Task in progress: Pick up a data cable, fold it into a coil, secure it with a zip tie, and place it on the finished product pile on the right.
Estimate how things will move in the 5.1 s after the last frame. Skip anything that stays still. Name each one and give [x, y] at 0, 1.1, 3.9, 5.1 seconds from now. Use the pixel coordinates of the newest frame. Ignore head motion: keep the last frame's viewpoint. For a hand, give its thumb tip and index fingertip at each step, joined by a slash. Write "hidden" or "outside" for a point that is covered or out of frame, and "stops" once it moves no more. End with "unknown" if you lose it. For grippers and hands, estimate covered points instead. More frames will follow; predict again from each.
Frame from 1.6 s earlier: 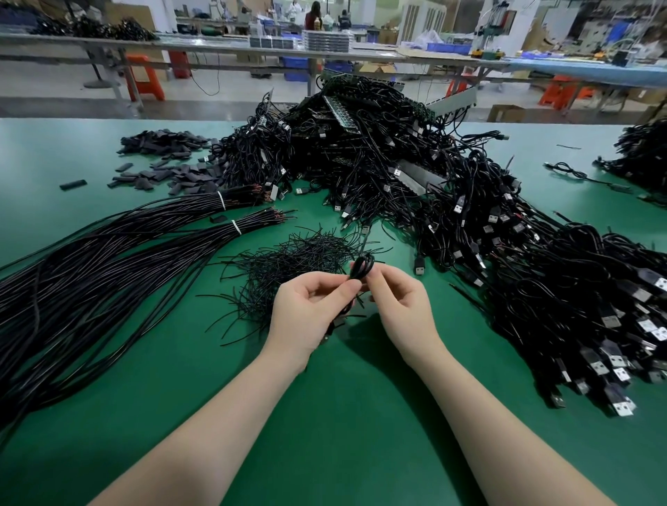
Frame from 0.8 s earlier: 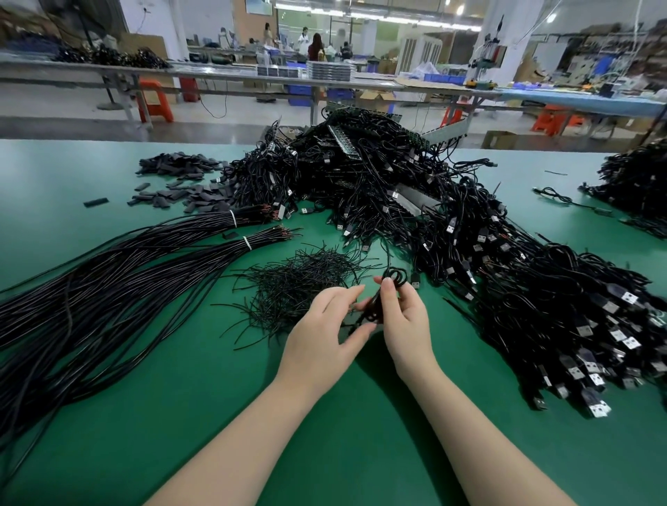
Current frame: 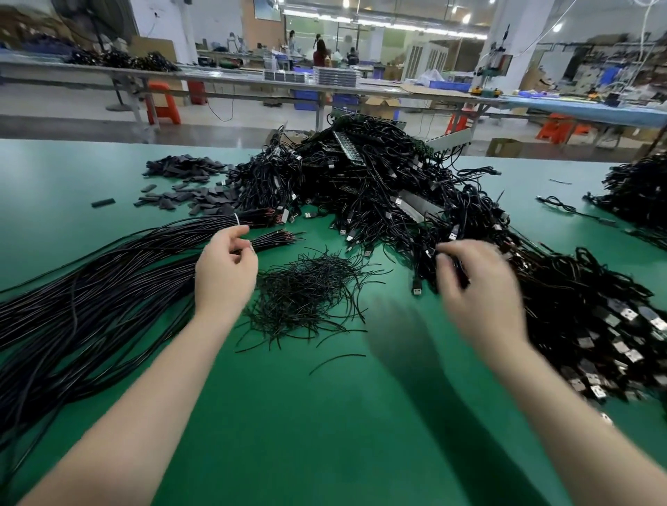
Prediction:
black USB cable: hidden hidden [359, 253] [370, 236]
left hand: [245, 247]/[251, 226] [195, 252]/[193, 254] [291, 185]/[315, 186] [354, 231]/[382, 252]
right hand: [442, 258]/[440, 248] [388, 302]/[380, 295] [428, 304]/[425, 269] [374, 226]/[351, 245]

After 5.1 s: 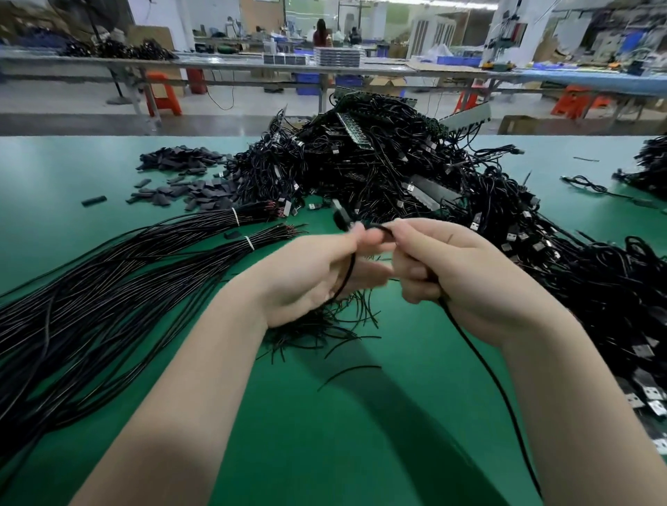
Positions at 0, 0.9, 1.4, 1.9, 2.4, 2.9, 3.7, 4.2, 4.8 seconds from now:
black USB cable: [384, 234] [324, 227] [343, 275] [321, 234] [349, 253] [399, 289] [332, 250] [317, 236] [325, 236]
left hand: [364, 227]/[397, 251] [309, 186]/[358, 199] [365, 239]/[385, 266] [300, 175]/[323, 184] [356, 206]/[367, 240] [341, 255]/[334, 233] [323, 254]/[316, 276] [308, 237]/[309, 268] [323, 242]/[311, 271]
right hand: [389, 223]/[362, 248] [342, 253]/[313, 274] [381, 229]/[362, 257] [338, 265]/[330, 294] [333, 260]/[331, 263] [385, 292]/[380, 313] [391, 257]/[391, 284] [379, 293]/[388, 310] [377, 279]/[386, 288]

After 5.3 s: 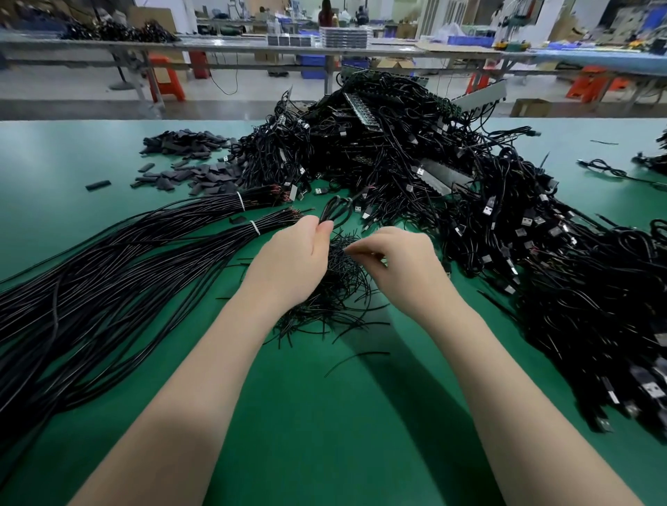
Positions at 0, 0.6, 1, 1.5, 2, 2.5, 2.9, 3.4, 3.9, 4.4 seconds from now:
black USB cable: [331, 215] [349, 253] [360, 253] [420, 255] [356, 202] [344, 185] [355, 205] [351, 215] [352, 211] [344, 207]
black twist tie: [348, 251] [355, 239] [366, 240] [405, 252] [358, 212] [354, 199] [369, 199] [366, 207] [368, 207] [356, 202]
left hand: [327, 218]/[316, 251] [350, 252]/[330, 265] [359, 257]/[337, 276] [416, 266]/[410, 287] [350, 204]/[362, 208] [346, 190]/[362, 193] [366, 198]/[377, 203] [365, 224]/[367, 215] [368, 214]/[369, 214] [361, 197]/[353, 213]
right hand: [352, 251]/[342, 247] [353, 239]/[362, 239] [366, 237]/[365, 240] [404, 257]/[403, 244] [365, 216]/[368, 230] [353, 210]/[352, 209] [364, 210]/[365, 197] [362, 220]/[365, 210] [362, 217]/[364, 207] [366, 196]/[361, 196]

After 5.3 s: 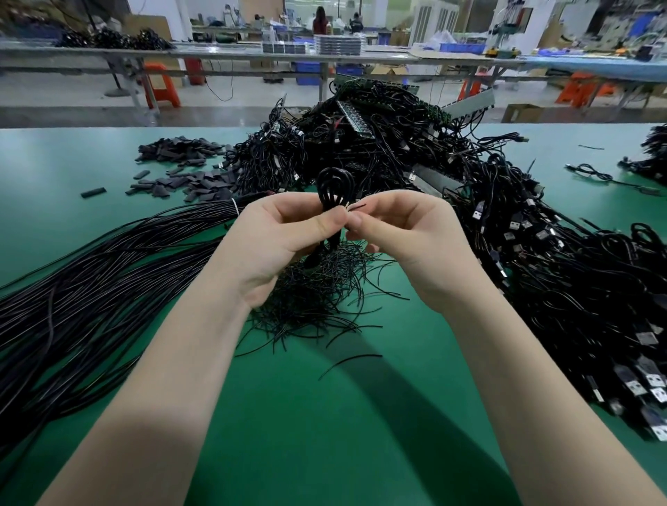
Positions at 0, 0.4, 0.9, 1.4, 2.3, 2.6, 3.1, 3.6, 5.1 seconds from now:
black USB cable: [333, 204] [327, 214] [340, 205] [324, 197] [330, 209] [335, 194] [342, 193] [340, 205] [447, 181]
left hand: [355, 214]/[355, 205] [351, 204]/[343, 223] [356, 217]/[349, 206] [341, 197]/[327, 201] [351, 199]/[350, 219] [348, 196]/[348, 182] [346, 199]/[341, 181] [341, 194]/[350, 200] [356, 203]/[373, 237]
right hand: [343, 220]/[349, 214] [363, 210]/[350, 204] [351, 214]/[342, 216] [362, 189]/[351, 198] [350, 212]/[348, 202] [349, 200]/[335, 216] [348, 198]/[342, 213] [358, 206]/[357, 210] [454, 150]/[430, 148]

